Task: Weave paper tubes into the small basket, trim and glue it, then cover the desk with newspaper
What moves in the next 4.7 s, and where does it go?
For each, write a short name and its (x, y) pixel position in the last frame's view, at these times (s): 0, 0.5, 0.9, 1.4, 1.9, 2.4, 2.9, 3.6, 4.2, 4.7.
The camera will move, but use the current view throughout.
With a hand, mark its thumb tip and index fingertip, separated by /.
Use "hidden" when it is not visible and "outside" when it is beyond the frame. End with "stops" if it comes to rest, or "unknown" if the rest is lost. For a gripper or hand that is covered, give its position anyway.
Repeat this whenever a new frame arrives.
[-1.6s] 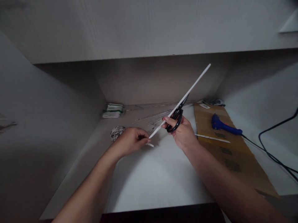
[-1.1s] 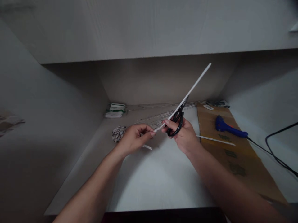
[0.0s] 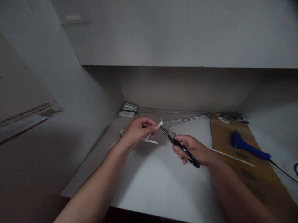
black scissors: (179, 146) (177, 145) (178, 145) (177, 145) (173, 143) (175, 146) (182, 150) stops
small woven paper basket: (123, 132) (123, 132) (123, 132) (123, 132) (123, 132) (123, 132) (128, 134) (127, 136) (129, 139) hidden
white paper tube: (161, 121) (164, 123) (166, 123) (162, 117) (155, 121) stops
left hand: (161, 127)/(156, 127) (161, 129)/(159, 128) (161, 129)/(161, 129) (162, 128)/(160, 130) (163, 131)/(162, 132) (167, 138)/(166, 139) (169, 138)/(168, 140) (169, 138)/(168, 138) (164, 138)/(169, 137) (163, 140)/(171, 138)
right hand: (171, 148)/(177, 151) (168, 146)/(173, 149) (168, 145)/(171, 147) (167, 144)/(172, 149) (170, 147)/(177, 145) (173, 142)/(173, 142) (172, 140)/(172, 138) (172, 140)/(173, 139) (174, 139)/(175, 137) (172, 138)/(174, 135)

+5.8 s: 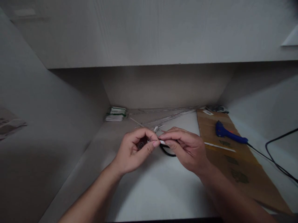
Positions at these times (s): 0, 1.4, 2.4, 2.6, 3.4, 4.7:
left hand: (158, 142)/(156, 144) (162, 139)/(161, 141) (162, 140)/(158, 143) (160, 139)/(158, 142) (161, 138)/(158, 141) (157, 135)/(155, 135)
right hand: (165, 143)/(161, 139) (162, 138)/(163, 138) (161, 138)/(161, 139) (163, 135)/(161, 137) (163, 135)/(163, 137) (210, 137)/(208, 130)

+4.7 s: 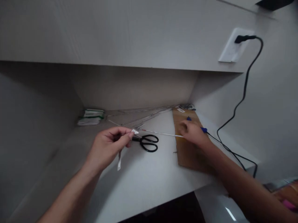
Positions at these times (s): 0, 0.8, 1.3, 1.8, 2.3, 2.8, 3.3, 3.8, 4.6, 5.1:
blue hot glue gun: (197, 125) (185, 143) (172, 140) (178, 143) (173, 145) (173, 148) (173, 149) (173, 150) (175, 136) (185, 122)
left hand: (134, 133)/(133, 133) (138, 137)/(140, 138) (138, 139)/(141, 139) (137, 137)/(139, 137) (138, 138)/(140, 139) stops
right hand: (182, 131)/(180, 125) (184, 153)/(183, 159) (173, 149)/(167, 153) (175, 155)/(176, 163) (170, 157)/(170, 161) (171, 159)/(170, 159) (170, 160)/(170, 160) (171, 160)/(175, 161) (183, 141)/(175, 131) (187, 124)/(186, 118)

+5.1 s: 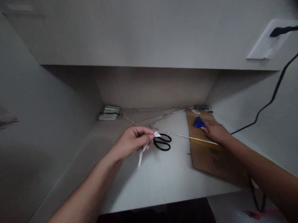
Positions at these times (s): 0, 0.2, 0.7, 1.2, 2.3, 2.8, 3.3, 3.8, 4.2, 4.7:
left hand: (155, 136)/(157, 137) (155, 137)/(157, 137) (156, 136)/(157, 138) (156, 137)/(157, 138) (160, 142)/(157, 144) (161, 144)/(158, 146) (162, 146)/(159, 148) (146, 124)/(144, 127) (141, 119)/(144, 120) (148, 126)/(152, 129)
right hand: (202, 127)/(202, 120) (194, 126)/(195, 124) (160, 138)/(156, 135) (158, 138)/(156, 135) (162, 138)/(162, 139) (166, 132)/(163, 140) (165, 134)/(163, 144) (147, 156)/(144, 138) (137, 155)/(138, 144) (144, 150)/(140, 140)

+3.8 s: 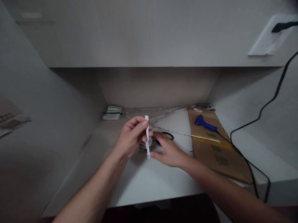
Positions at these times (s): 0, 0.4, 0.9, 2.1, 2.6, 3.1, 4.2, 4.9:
black scissors: (167, 136) (167, 136) (167, 136) (167, 136) (167, 136) (167, 136) (167, 136) (158, 138)
small woven paper basket: (146, 144) (145, 142) (146, 144) (152, 132) (154, 126) (155, 121) (125, 104) (127, 104)
white paper tube: (129, 117) (129, 117) (129, 117) (129, 117) (129, 117) (129, 117) (129, 117) (137, 124)
left hand: (149, 122)/(147, 124) (144, 117)/(147, 118) (151, 124)/(155, 127) (154, 131)/(148, 114) (159, 138)/(150, 118) (157, 133)/(148, 122) (154, 132)/(154, 136) (142, 128)/(145, 126)
right hand: (151, 153)/(147, 136) (140, 152)/(141, 142) (147, 147)/(143, 138) (155, 133)/(151, 129) (150, 137)/(150, 127) (153, 124)/(155, 119) (127, 106)/(129, 105) (164, 140)/(166, 138)

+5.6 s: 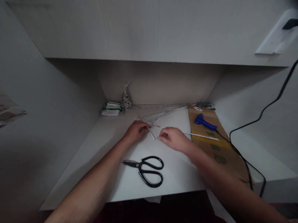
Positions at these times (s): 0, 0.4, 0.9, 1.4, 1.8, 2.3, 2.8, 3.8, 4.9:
white paper tube: (147, 126) (136, 128) (134, 130) stops
long rolled paper tube: (187, 133) (186, 134) (189, 139) (186, 131) (186, 131) (184, 130) (186, 135) (188, 134) (191, 141)
left hand: (147, 131)/(150, 127) (151, 137)/(152, 138) (152, 138)/(152, 137) (149, 144)/(149, 142) (150, 133)/(148, 133) (155, 129)/(152, 129) (157, 129)/(155, 130) stops
right hand: (158, 139)/(160, 139) (161, 129)/(162, 130) (161, 130)/(159, 132) (162, 130)/(160, 132) (162, 128)/(159, 129) (158, 130)/(156, 130) (159, 130)/(156, 130) (160, 129)/(155, 129) (160, 130)/(152, 129)

